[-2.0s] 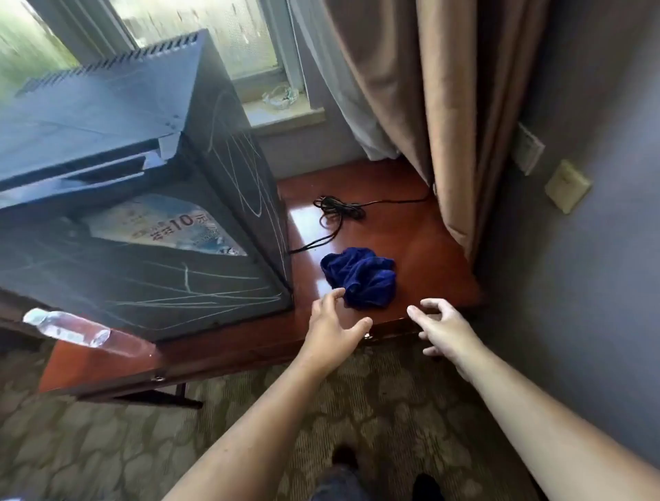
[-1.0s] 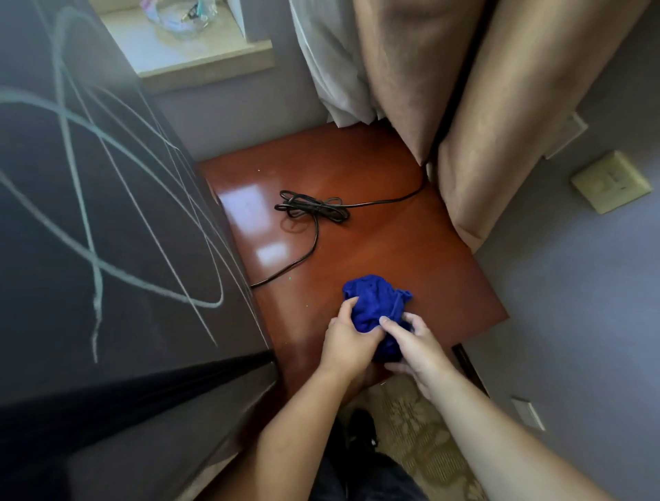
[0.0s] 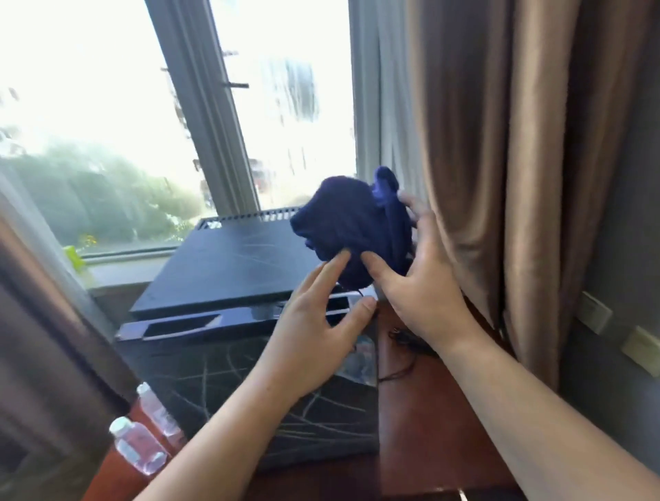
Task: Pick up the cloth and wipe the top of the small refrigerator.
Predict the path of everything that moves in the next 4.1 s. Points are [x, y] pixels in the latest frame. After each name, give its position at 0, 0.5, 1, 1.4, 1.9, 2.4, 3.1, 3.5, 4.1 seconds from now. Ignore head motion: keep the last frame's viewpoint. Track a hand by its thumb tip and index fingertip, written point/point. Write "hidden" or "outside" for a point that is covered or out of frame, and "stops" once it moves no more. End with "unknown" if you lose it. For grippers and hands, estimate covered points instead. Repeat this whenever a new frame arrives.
dark blue cloth: [354, 227] [269, 266] [302, 242] [322, 211] [320, 208] [255, 259] [156, 259] [212, 227] [308, 233]
left hand: [370, 296]/[348, 244] [258, 294]/[254, 242] [309, 264]/[308, 224] [322, 222]/[318, 197] [317, 224]/[321, 200] [260, 279]/[279, 247] [144, 275]/[157, 249] [207, 239]/[224, 223] [306, 267]/[313, 240]
right hand: [363, 256]/[391, 199] [281, 271]/[295, 223] [301, 265]/[305, 229] [316, 221]/[320, 199] [316, 219]/[322, 200] [254, 281]/[277, 249] [146, 269]/[166, 244] [212, 239]/[225, 217] [311, 261]/[308, 239]

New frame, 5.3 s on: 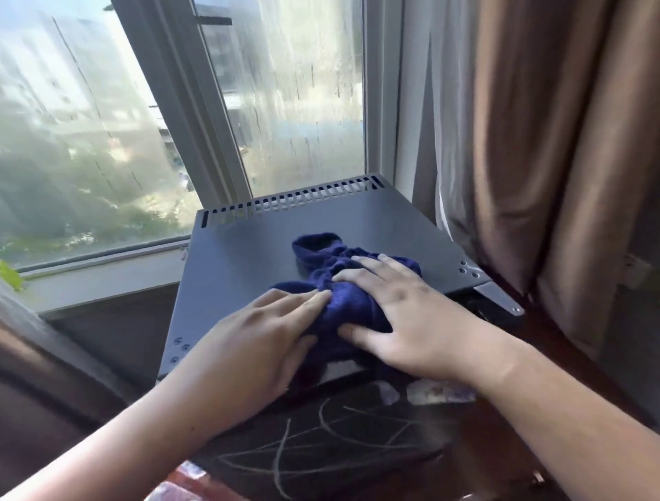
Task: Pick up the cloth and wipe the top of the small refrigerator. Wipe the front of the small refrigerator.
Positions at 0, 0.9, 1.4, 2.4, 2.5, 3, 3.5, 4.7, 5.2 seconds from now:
dark blue cloth: [342, 294] [412, 216] [357, 182] [214, 218] [215, 227] [315, 300] [448, 320] [272, 476] [396, 444]
left hand: [318, 339]/[334, 294] [398, 231]/[398, 219] [336, 189]/[341, 186] [187, 244]/[205, 231] [194, 259]/[208, 243] [291, 334]/[308, 302] [393, 360]/[416, 317] [251, 492]/[269, 476] [371, 459]/[382, 455]
right hand: [343, 328]/[337, 269] [405, 228]/[398, 201] [348, 185]/[349, 172] [212, 238]/[208, 220] [216, 255]/[212, 234] [321, 332]/[313, 293] [446, 361]/[441, 304] [249, 487]/[322, 435] [411, 434]/[417, 421]

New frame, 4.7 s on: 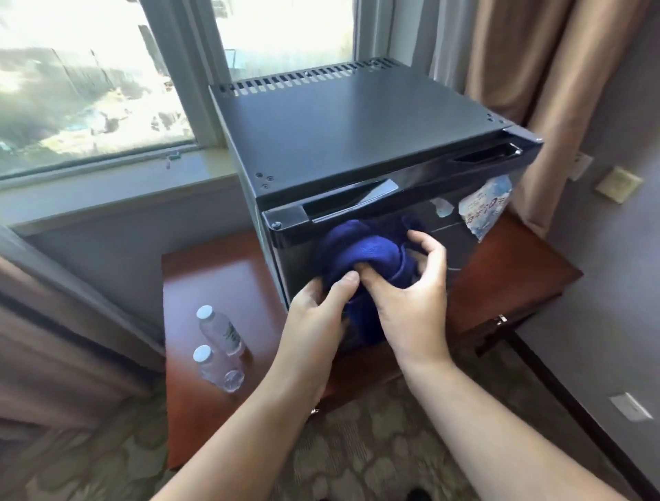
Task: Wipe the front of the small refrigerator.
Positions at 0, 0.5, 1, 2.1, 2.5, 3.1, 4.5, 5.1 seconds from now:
dark blue cloth: [367, 263] [434, 264] [466, 281] [453, 305] [486, 268] [448, 305] [333, 357] [343, 348]
left hand: [353, 275]/[360, 269] [420, 271]/[432, 262] [457, 276]/[445, 266] [461, 308]/[440, 291] [537, 230]/[525, 207] [448, 273]/[451, 255] [328, 353]/[319, 346] [339, 353]/[333, 344]
right hand: [357, 265]/[402, 233] [444, 256]/[440, 257] [465, 269]/[456, 269] [456, 297]/[445, 302] [475, 267]/[464, 268] [456, 297]/[450, 297] [344, 344]/[342, 339] [356, 336]/[356, 330]

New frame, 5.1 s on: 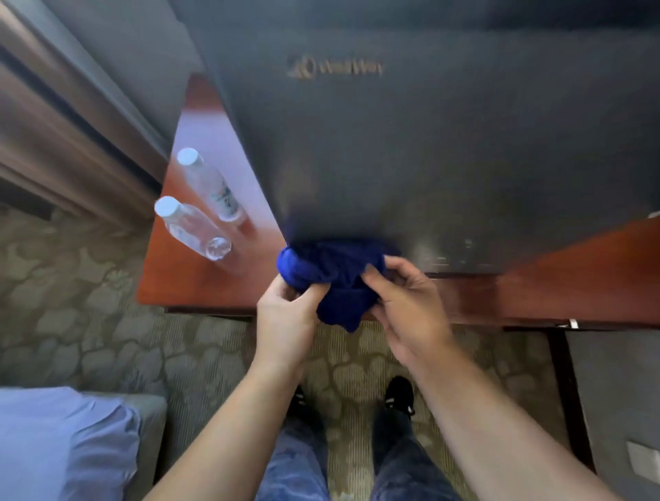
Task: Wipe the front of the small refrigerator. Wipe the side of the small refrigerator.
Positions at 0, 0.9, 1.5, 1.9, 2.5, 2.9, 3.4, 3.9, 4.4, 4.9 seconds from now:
dark blue cloth: [335, 277] [530, 276] [302, 276] [523, 281] [556, 264] [371, 209] [375, 223] hidden hidden hidden
left hand: [328, 281]/[326, 267] [511, 280]/[512, 266] [284, 273]/[291, 264] [524, 276]/[507, 278] [508, 261]/[524, 253] [321, 180]/[335, 159] [339, 184]/[348, 182] unknown
right hand: [360, 270]/[363, 263] [557, 270]/[566, 259] [324, 262]/[325, 257] [545, 284]/[556, 276] [583, 274]/[617, 269] [437, 227]/[433, 168] [407, 265]/[429, 176] unknown

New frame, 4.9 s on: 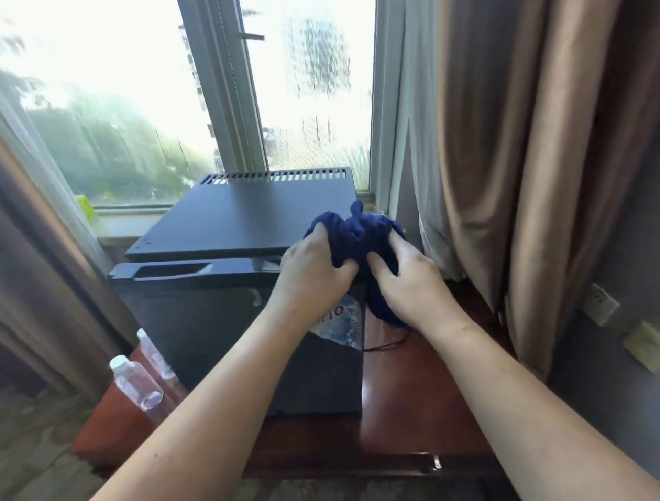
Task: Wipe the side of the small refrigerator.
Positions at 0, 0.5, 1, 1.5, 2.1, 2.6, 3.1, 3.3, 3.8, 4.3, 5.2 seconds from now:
dark blue cloth: [361, 246] [383, 248] [386, 239] [382, 279] [391, 248] [379, 239] [373, 218] [373, 233] [378, 290] [377, 295] [369, 324]
left hand: [353, 263]/[339, 251] [372, 262]/[373, 243] [396, 271]/[383, 253] [422, 313]/[397, 282] [385, 255]/[387, 237] [366, 239]/[374, 223] [365, 215]/[374, 206] [370, 230]/[376, 220] [423, 315]/[420, 296] [386, 311]/[390, 327] [370, 334]/[379, 335]
right hand: [370, 257]/[368, 226] [386, 261]/[389, 252] [412, 236]/[385, 243] [381, 283]/[380, 265] [384, 275]/[379, 241] [376, 239]/[376, 230] [373, 211]/[372, 204] [371, 228]/[369, 222] [385, 320]/[380, 315] [381, 274]/[370, 280] [368, 318]/[366, 311]

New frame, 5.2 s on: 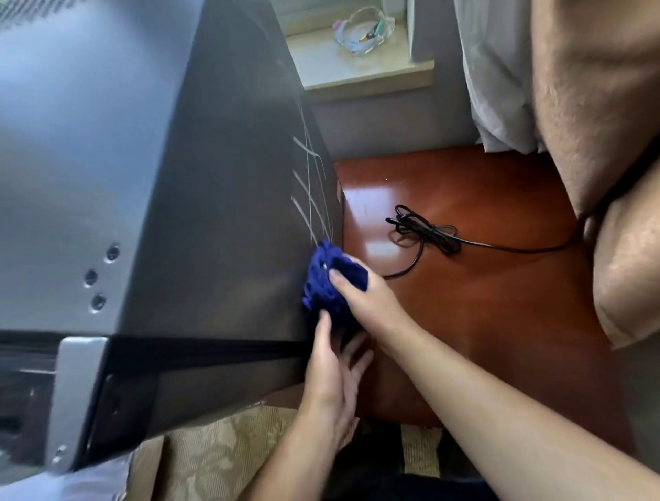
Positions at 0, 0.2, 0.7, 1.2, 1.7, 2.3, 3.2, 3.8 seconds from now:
dark blue cloth: [330, 287] [299, 204] [350, 277] [364, 334] [353, 199] [354, 195] [297, 30] [345, 177]
left hand: [326, 313]/[346, 304] [305, 253]/[341, 238] [390, 335]/[369, 256] [356, 332]/[360, 317] [354, 231]/[356, 216] [353, 179]/[354, 169] [300, 61]/[280, 45] [337, 181]/[335, 170]
right hand: [330, 277]/[332, 259] [295, 209]/[300, 186] [339, 287]/[332, 279] [409, 289]/[394, 287] [447, 288]/[437, 286] [452, 298]/[448, 299] [450, 244]/[442, 244] [458, 243]/[453, 245]

